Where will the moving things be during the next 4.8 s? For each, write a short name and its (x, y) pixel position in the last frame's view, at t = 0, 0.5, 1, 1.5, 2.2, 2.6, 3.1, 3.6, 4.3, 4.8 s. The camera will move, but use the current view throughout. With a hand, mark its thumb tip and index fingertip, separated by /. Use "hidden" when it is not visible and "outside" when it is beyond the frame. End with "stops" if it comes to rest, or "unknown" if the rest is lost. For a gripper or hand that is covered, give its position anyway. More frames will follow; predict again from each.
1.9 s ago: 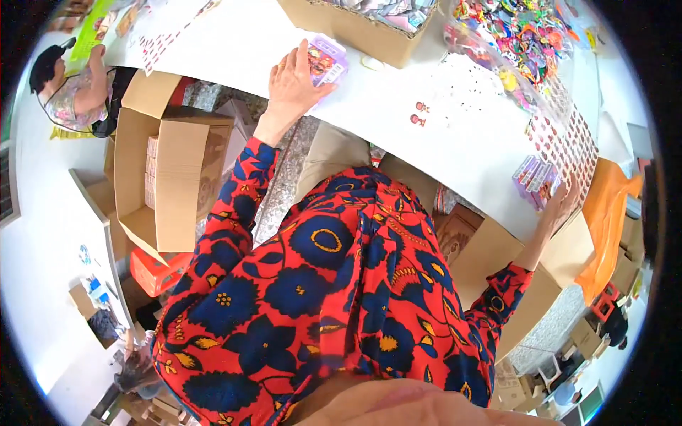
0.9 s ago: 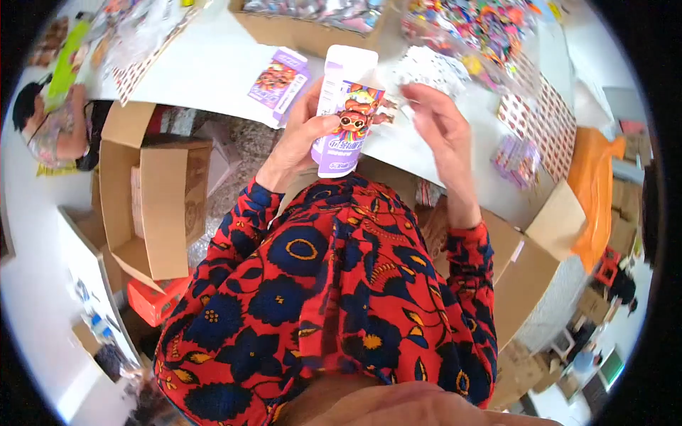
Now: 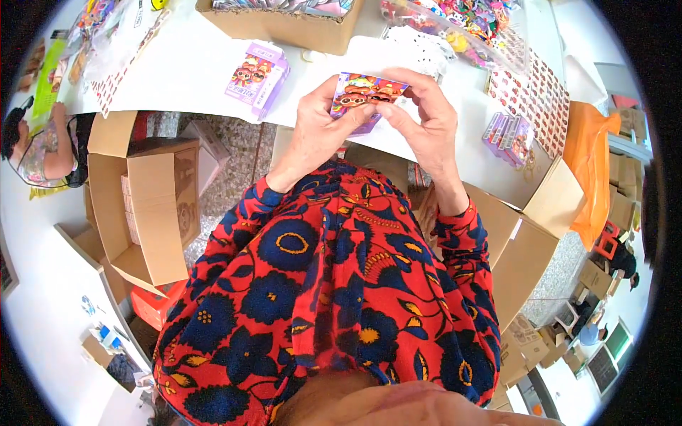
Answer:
purple cartoon-printed box: (365, 100) (373, 98) (378, 96) (375, 106) (370, 109) (380, 116) (379, 119) (382, 126) (375, 135) (369, 133)
left hand: (373, 109)/(367, 92) (372, 108)/(363, 93) (366, 107)/(349, 57) (361, 107)/(361, 78) (379, 128)/(375, 91) (386, 139)/(388, 111) (382, 141)/(385, 111) (388, 146)/(388, 115) (379, 128)/(383, 106) (344, 140)/(357, 113)
right hand: (384, 105)/(389, 75) (393, 102)/(396, 75) (395, 102)/(396, 83) (390, 107)/(390, 81) (393, 113)/(401, 87) (398, 113)/(394, 73) (413, 107)/(391, 90) (408, 103)/(395, 90) (404, 106)/(391, 95) (374, 105)/(367, 109)

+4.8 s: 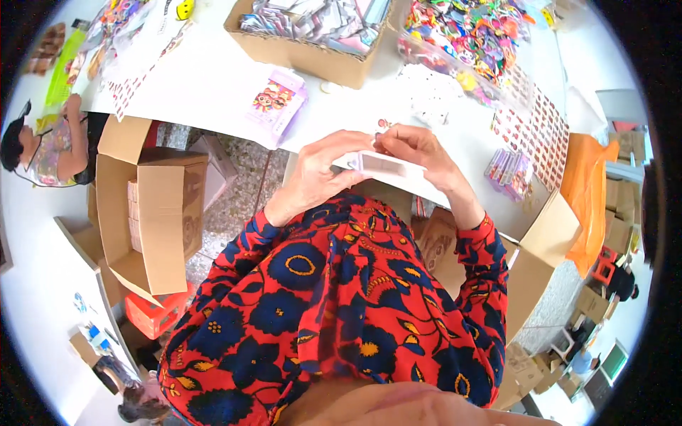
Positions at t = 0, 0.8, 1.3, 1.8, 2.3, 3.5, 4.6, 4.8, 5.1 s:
purple cartoon-printed box: (380, 167) (330, 118) (331, 117) (334, 107) (371, 121) (386, 123) (427, 107) (425, 113) (420, 117)
silver-edged flat packet: hidden outside outside (344, 37) (381, 106) hidden hidden hidden hidden
red and black hair ties: hidden hidden hidden hidden hidden hidden (487, 67) (465, 84) (435, 97)
left hand: (357, 173)/(371, 149) (319, 133)/(319, 115) (322, 133)/(322, 120) (323, 124)/(317, 106) (355, 134)/(351, 113) (372, 131)/(374, 118) (414, 110)/(411, 104) (414, 117)/(411, 109) (404, 124)/(403, 116)
right hand: (387, 141)/(379, 144) outside outside (372, 7)/outside (409, 98)/(384, 84) (477, 47)/(476, 44) (509, 68)/(496, 62) (485, 80)/(476, 75) (454, 97)/(453, 83)

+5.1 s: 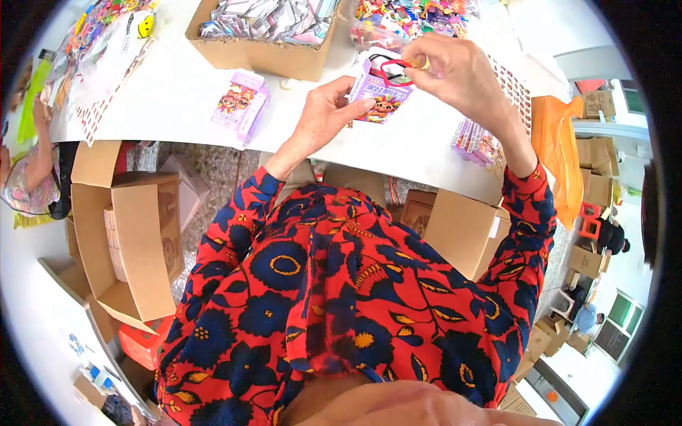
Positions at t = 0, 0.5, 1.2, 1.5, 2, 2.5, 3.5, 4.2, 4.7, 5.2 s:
purple cartoon-printed box: (380, 96) (357, 83) (320, 105) (319, 107) (313, 111) (324, 115) (363, 123) (331, 113) (342, 117) (358, 122)
red and black hair ties: (391, 70) (359, 77) (319, 88) (315, 90) (319, 95) (324, 100) hidden hidden hidden hidden
small cartoon doll sticker: (345, 123) (345, 123) (345, 123) (345, 123) (346, 123) (362, 100) (376, 106) (340, 98) (350, 106) hidden
small cartoon doll sticker: (350, 111) (350, 111) (350, 111) (350, 111) (349, 113) (377, 91) hidden hidden hidden hidden
left hand: (366, 105)/(364, 98) (349, 90)/(348, 74) (310, 115)/(306, 99) (307, 119)/(302, 103) (306, 121)/(300, 105) (314, 126)/(309, 113) (352, 134)/(350, 106) (321, 124)/(318, 100) (329, 129)/(326, 105) (349, 131)/(346, 106)
right hand: (409, 68)/(406, 56) (380, 69)/(367, 57) (379, 82)/(374, 76) (354, 120)/(348, 108) (346, 116)/(352, 108) (378, 93)/(374, 84) (392, 101)/(387, 85) (377, 116)/(359, 106) (389, 96)/(386, 89) (379, 114)/(372, 93)

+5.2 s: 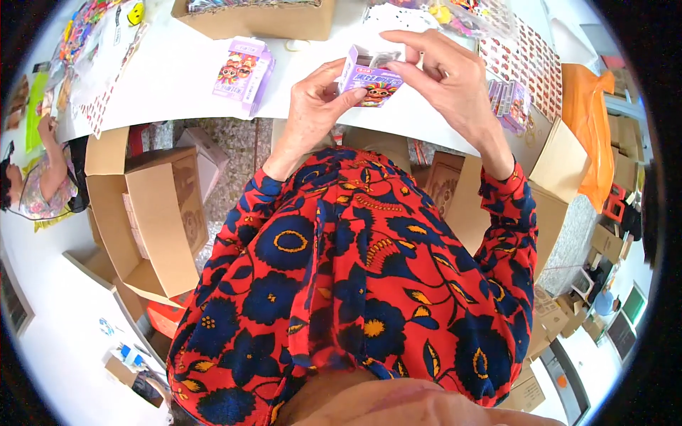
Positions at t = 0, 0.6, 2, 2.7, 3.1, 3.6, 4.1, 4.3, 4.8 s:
purple cartoon-printed box: (372, 82) (384, 76) (429, 59) (418, 77) (405, 81) (387, 92) (388, 104) stops
left hand: (362, 92)/(357, 65) (373, 87)/(366, 60) (417, 58)/(412, 22) (399, 69)/(405, 48) (388, 72)/(393, 48) (394, 100)/(386, 63) (397, 128)/(399, 103) (398, 125)/(398, 101) (394, 122)/(398, 102)
right hand: (394, 73)/(384, 50) (412, 74)/(402, 57) (442, 66)/(463, 41) (444, 72)/(451, 48) (429, 81)/(418, 62) (413, 84)/(401, 60) (413, 87)/(401, 73) (413, 85)/(400, 74) (415, 92)/(392, 67)

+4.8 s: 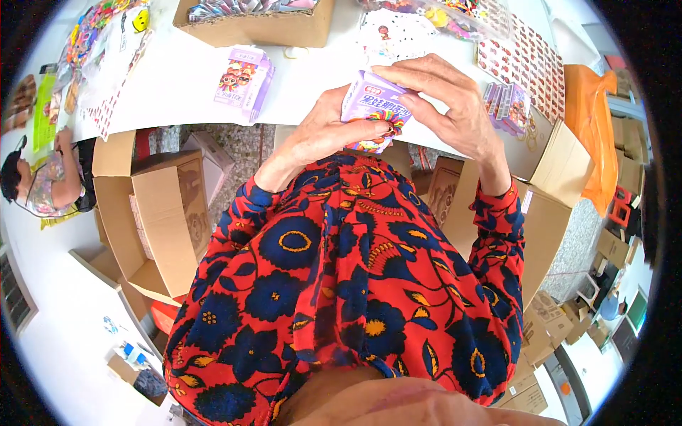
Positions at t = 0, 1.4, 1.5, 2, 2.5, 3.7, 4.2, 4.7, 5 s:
purple cartoon-printed box: (377, 111) (382, 111) (378, 108) (378, 116) (376, 127) (370, 129) (375, 123) (389, 124) (505, 116)
left hand: (386, 128)/(391, 108) (391, 127)/(397, 109) (391, 122)/(395, 100) (363, 110)/(360, 81) (364, 119)/(359, 92) (374, 135)/(370, 120) (376, 129)/(375, 116) (388, 119)/(384, 111) (474, 120)/(465, 121)
right hand: (405, 97)/(381, 73) (400, 104)/(387, 74) (400, 106)/(391, 72) (396, 109)/(389, 87) (394, 114)/(384, 100) (388, 109)/(371, 91) (388, 119)/(377, 94) (402, 119)/(402, 86) (514, 115)/(521, 98)

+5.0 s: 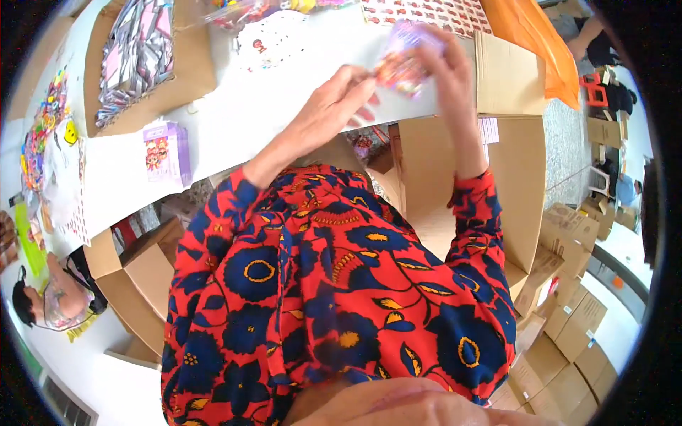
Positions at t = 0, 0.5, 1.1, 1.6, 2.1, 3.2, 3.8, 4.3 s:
purple cartoon-printed box: (407, 59) (424, 46) hidden hidden hidden hidden hidden hidden
stack of purple boxes: (416, 53) (422, 58) (393, 59) (464, 94) (443, 143) (428, 130) stops
left hand: (368, 82)/(367, 87) (440, 43)/(412, 31) (375, 32)/(381, 36) (457, 70)/(445, 34) (385, 112)/(386, 75) (343, 140)/(343, 123) (335, 141)/(335, 131) (331, 145)/(329, 135)
right hand: (416, 53)/(416, 31) (431, 37)/(439, 23) (396, 49)/(390, 45) (490, 127)/(511, 65) (435, 150)/(462, 133) (412, 134)/(442, 121) stops

